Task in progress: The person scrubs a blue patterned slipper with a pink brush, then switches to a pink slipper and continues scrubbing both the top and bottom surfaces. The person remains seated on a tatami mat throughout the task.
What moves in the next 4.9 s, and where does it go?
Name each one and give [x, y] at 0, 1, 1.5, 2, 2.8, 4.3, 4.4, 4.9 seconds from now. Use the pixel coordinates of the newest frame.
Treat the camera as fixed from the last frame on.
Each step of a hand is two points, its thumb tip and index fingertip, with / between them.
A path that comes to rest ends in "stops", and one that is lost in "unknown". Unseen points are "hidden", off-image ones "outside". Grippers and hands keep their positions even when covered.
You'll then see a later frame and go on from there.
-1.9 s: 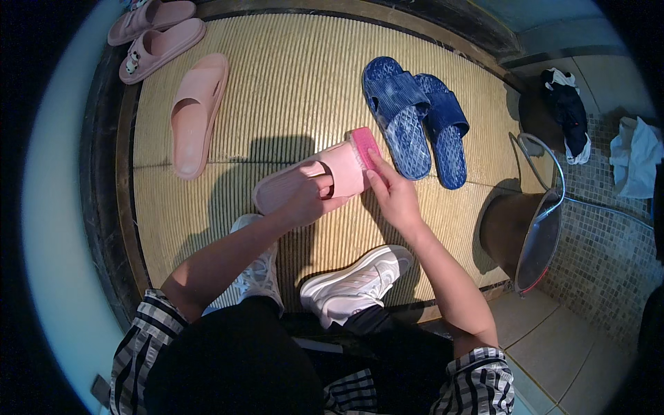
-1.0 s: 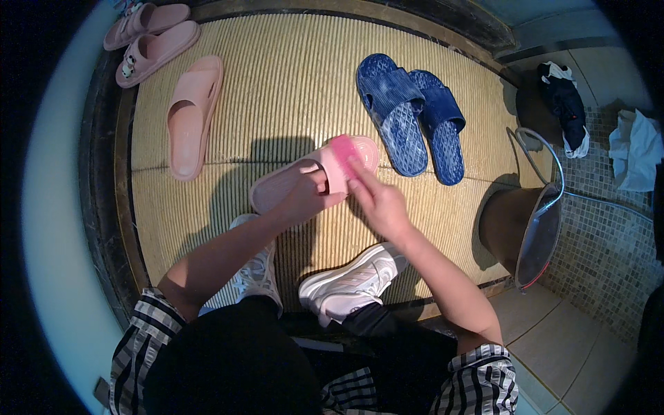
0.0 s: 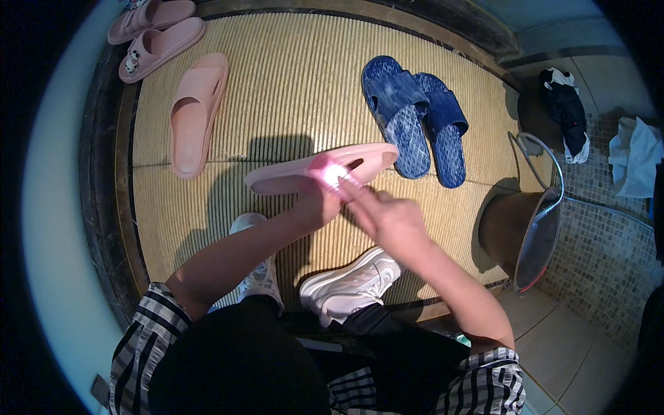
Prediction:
pink slipper: [314, 167] [326, 174] [321, 175] [323, 172] [322, 173] [330, 158] [329, 159] [330, 164]
pink scrub brush: [335, 178] [309, 190] [351, 157] [411, 151] [400, 147] [348, 167] [332, 185] [319, 210]
left hand: [358, 172]/[367, 153] [365, 172]/[345, 147] [365, 166]/[377, 151] [370, 165]/[380, 151] [373, 162]/[378, 150] [339, 129]/[349, 132] [333, 132]/[341, 134] [335, 134]/[341, 138]
right hand: [354, 207]/[345, 180] [331, 221]/[319, 189] [362, 191]/[359, 160] [410, 175]/[412, 151] [401, 169]/[406, 144] [359, 201]/[357, 171] [349, 209]/[342, 182] [337, 231]/[323, 209]

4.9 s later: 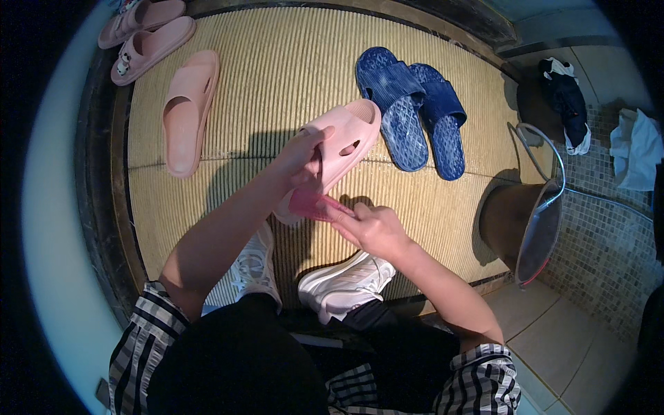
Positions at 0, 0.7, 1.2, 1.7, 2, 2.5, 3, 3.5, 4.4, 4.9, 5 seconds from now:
pink scrub brush: [315, 205] [354, 163] [379, 145] [375, 150] [364, 156] [347, 163] [342, 166] [340, 159] [349, 179] [349, 181] [364, 159]
left hand: [330, 127]/[337, 131] [340, 138]/[348, 138] [343, 143]/[352, 145] [341, 140]/[351, 147] [339, 144]/[350, 152] [332, 141]/[343, 150] [330, 133]/[348, 143] [323, 132]/[347, 147] [323, 128]/[347, 152] [323, 128]/[348, 153] [319, 131]/[345, 155]
right hand: [335, 226]/[319, 204] [368, 190]/[366, 162] [381, 172]/[385, 147] [375, 180]/[380, 154] [371, 182]/[374, 154] [358, 188]/[357, 161] [353, 193]/[352, 164] [350, 185]/[350, 155] [359, 202]/[360, 173] [362, 203]/[361, 174] [371, 184]/[375, 156]

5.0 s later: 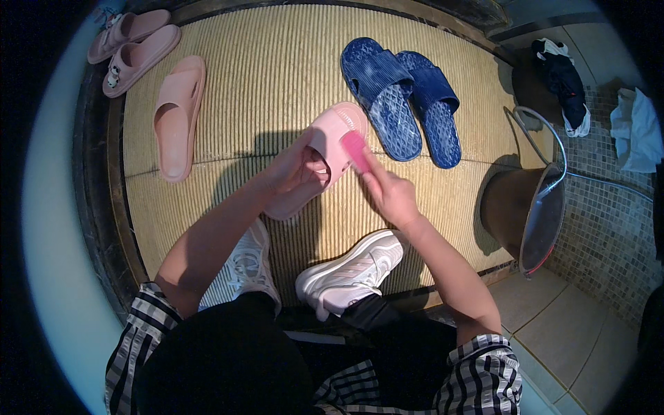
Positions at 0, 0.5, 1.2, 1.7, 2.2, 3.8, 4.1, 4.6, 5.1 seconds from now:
pink slipper: [320, 154] [318, 154] [323, 144] [318, 153] [317, 156] [319, 154] [314, 167] [321, 155] [322, 155]
pink scrub brush: [356, 151] [360, 142] [324, 169] [338, 167] [339, 160] [354, 143] [322, 151] [332, 129] [333, 124]
left hand: [308, 126]/[336, 149] [303, 125]/[337, 144] [305, 120]/[337, 142] [309, 123]/[341, 147] [306, 122]/[338, 146] [304, 126]/[337, 147] [301, 126]/[332, 144] [297, 120]/[333, 143] [325, 175]/[332, 162]
right hand: [364, 177]/[366, 149] [364, 169]/[369, 140] [338, 193]/[334, 164] [350, 193]/[347, 163] [350, 183]/[347, 156] [355, 172]/[359, 143] [339, 175]/[339, 145] [339, 156]/[341, 130] [343, 149]/[343, 126]

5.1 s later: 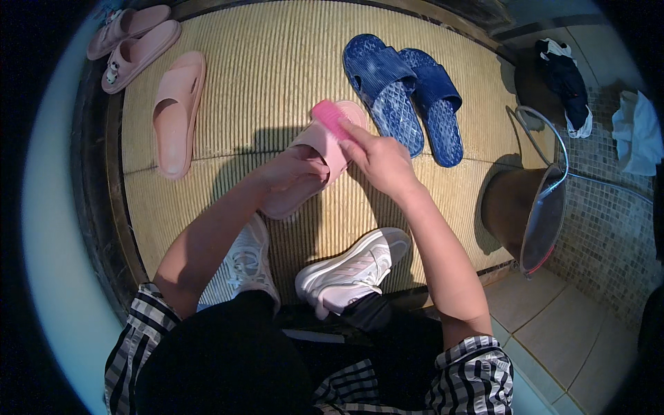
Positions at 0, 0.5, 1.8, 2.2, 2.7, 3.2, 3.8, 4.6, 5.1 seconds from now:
pink scrub brush: [333, 120] [332, 119] [363, 142] [359, 148] [358, 149] [366, 144] [335, 168] [352, 136] [342, 128]
left hand: [325, 172]/[333, 159] [324, 173]/[333, 160] [321, 179]/[327, 167] [313, 147]/[331, 152] [314, 140]/[332, 152] [310, 138]/[330, 150] [309, 134]/[332, 143] [307, 133]/[330, 148] [299, 124]/[333, 141]
right hand: [344, 145]/[344, 122] [342, 144]/[343, 125] [367, 169]/[371, 139] [366, 174]/[368, 146] [363, 176]/[367, 147] [369, 170]/[372, 142] [346, 195]/[342, 166] [353, 165]/[356, 137] [342, 158]/[347, 129]

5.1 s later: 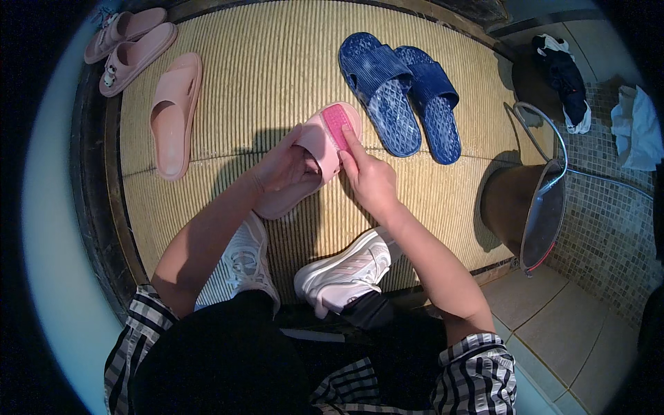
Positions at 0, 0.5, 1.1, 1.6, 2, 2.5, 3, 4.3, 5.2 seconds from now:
pink slipper: [314, 153] [315, 153] [310, 162] [317, 144] [309, 157] [309, 157] [310, 150] [303, 142] [321, 153]
pink scrub brush: [339, 127] [340, 125] [317, 146] [318, 160] [327, 157] [327, 159] [326, 167] [361, 112] [306, 167]
left hand: [297, 123]/[331, 140] [290, 119]/[330, 137] [289, 118]/[331, 136] [291, 118]/[329, 134] [291, 117]/[329, 137] [291, 119]/[330, 138] [294, 117]/[332, 136] [345, 158]/[350, 134] [350, 137]/[371, 124]
right hand: [340, 157]/[344, 128] [343, 152]/[347, 124] [328, 175]/[327, 148] [330, 187]/[327, 156] [337, 187]/[335, 154] [335, 187]/[335, 156] [335, 193]/[336, 163] [366, 141]/[372, 109] [334, 195]/[322, 163]

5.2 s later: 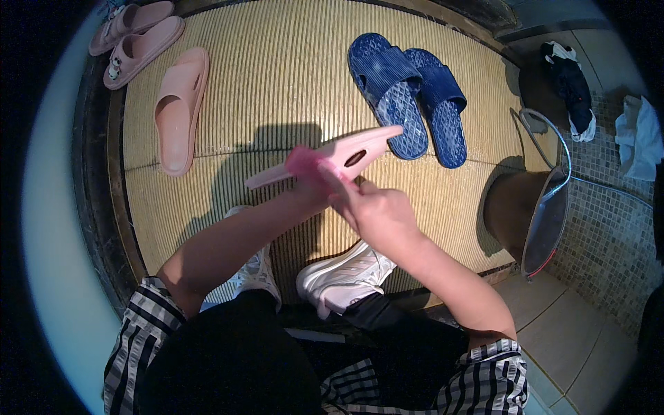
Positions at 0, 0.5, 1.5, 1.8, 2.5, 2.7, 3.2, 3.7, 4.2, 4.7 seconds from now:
pink slipper: [327, 154] [316, 156] [311, 153] [314, 143] [314, 143] [314, 143] [314, 144] [314, 143] [311, 143] [319, 146]
pink scrub brush: [311, 167] [336, 148] [331, 144] [379, 117] [395, 121] [388, 115] [390, 118] [391, 126] [384, 134] [378, 128]
left hand: [356, 138]/[378, 126] [364, 147]/[373, 135] [350, 138]/[360, 126] [334, 128]/[362, 120] [328, 148]/[339, 128] [331, 148]/[342, 126] [332, 150]/[340, 129] [326, 154]/[332, 133] [316, 159]/[319, 139] [339, 149]/[337, 136]
right hand: [339, 197]/[328, 164] [355, 184]/[351, 148] [347, 178]/[346, 142] [384, 145]/[390, 117] [400, 141]/[402, 124] [392, 142]/[399, 117] [392, 142]/[394, 125] [394, 147]/[393, 132] [388, 152]/[385, 139] [382, 149]/[380, 132]

